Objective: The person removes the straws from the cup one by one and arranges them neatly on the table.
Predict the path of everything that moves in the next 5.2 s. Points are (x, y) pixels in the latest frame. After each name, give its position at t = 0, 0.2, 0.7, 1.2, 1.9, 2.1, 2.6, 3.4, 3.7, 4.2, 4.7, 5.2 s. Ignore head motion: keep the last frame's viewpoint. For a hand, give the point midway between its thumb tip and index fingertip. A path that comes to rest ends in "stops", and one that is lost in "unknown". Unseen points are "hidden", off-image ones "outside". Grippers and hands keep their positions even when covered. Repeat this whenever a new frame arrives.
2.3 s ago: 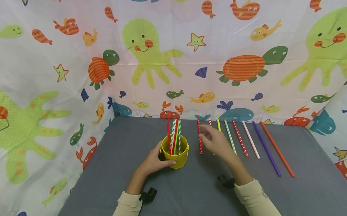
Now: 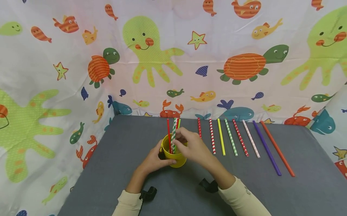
green and white striped straw: (175, 138) (180, 131) (198, 129) (200, 158) (203, 180) (204, 182) stops
lime green straw: (178, 127) (178, 127) (178, 127) (178, 127) (178, 127) (178, 127) (178, 127) (178, 127) (178, 127) (177, 137) (172, 138) (167, 138)
right hand: (175, 139) (181, 130) (199, 122) (200, 142) (201, 169) (201, 172) (201, 173) (190, 141) (182, 127) (180, 127) (173, 133) (170, 145)

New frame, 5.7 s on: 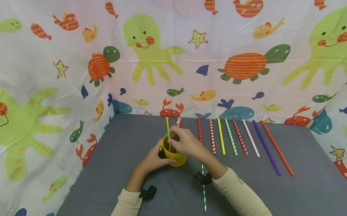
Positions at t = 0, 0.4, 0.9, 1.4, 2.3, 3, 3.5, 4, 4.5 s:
lime green straw: (169, 134) (176, 129) (189, 125) (200, 140) (211, 168) (217, 183) (218, 184) stops
right hand: (170, 139) (175, 127) (188, 121) (199, 131) (207, 159) (213, 174) (214, 176) (211, 173) (201, 151)

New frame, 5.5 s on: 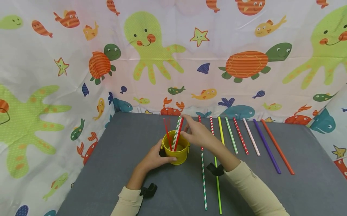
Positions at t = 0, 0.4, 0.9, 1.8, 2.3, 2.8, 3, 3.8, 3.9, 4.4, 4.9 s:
white patterned straw: (177, 133) (177, 133) (178, 136) (171, 138) (171, 136) (178, 133) (183, 128) (203, 136) (207, 138) (215, 154) (224, 169)
right hand: (182, 124) (182, 125) (182, 126) (171, 146) (171, 143) (175, 132) (179, 127) (203, 127) (206, 129) (213, 147) (221, 162)

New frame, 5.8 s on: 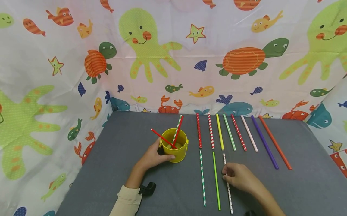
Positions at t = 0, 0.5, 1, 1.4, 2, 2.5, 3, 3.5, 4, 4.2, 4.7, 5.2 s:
plain red straw: (164, 139) (164, 139) (164, 139) (164, 139) (164, 139) (161, 138) (162, 140) (164, 136) (172, 134) (177, 131) (204, 119) (221, 136)
right hand: (224, 175) (224, 175) (223, 172) (212, 160) (178, 142) (168, 141) (168, 143) (168, 140) (174, 135) (180, 131) (203, 120) (220, 131)

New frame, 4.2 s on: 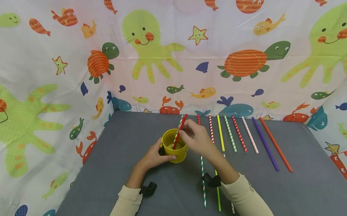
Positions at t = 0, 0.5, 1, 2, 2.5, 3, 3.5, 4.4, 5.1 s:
plain red straw: (180, 131) (207, 119) (223, 136) (238, 171) (244, 179) (245, 180) (246, 190) stops
right hand: (181, 131) (204, 121) (221, 132) (232, 162) (237, 173) (239, 175) (236, 169) (196, 131) (183, 125)

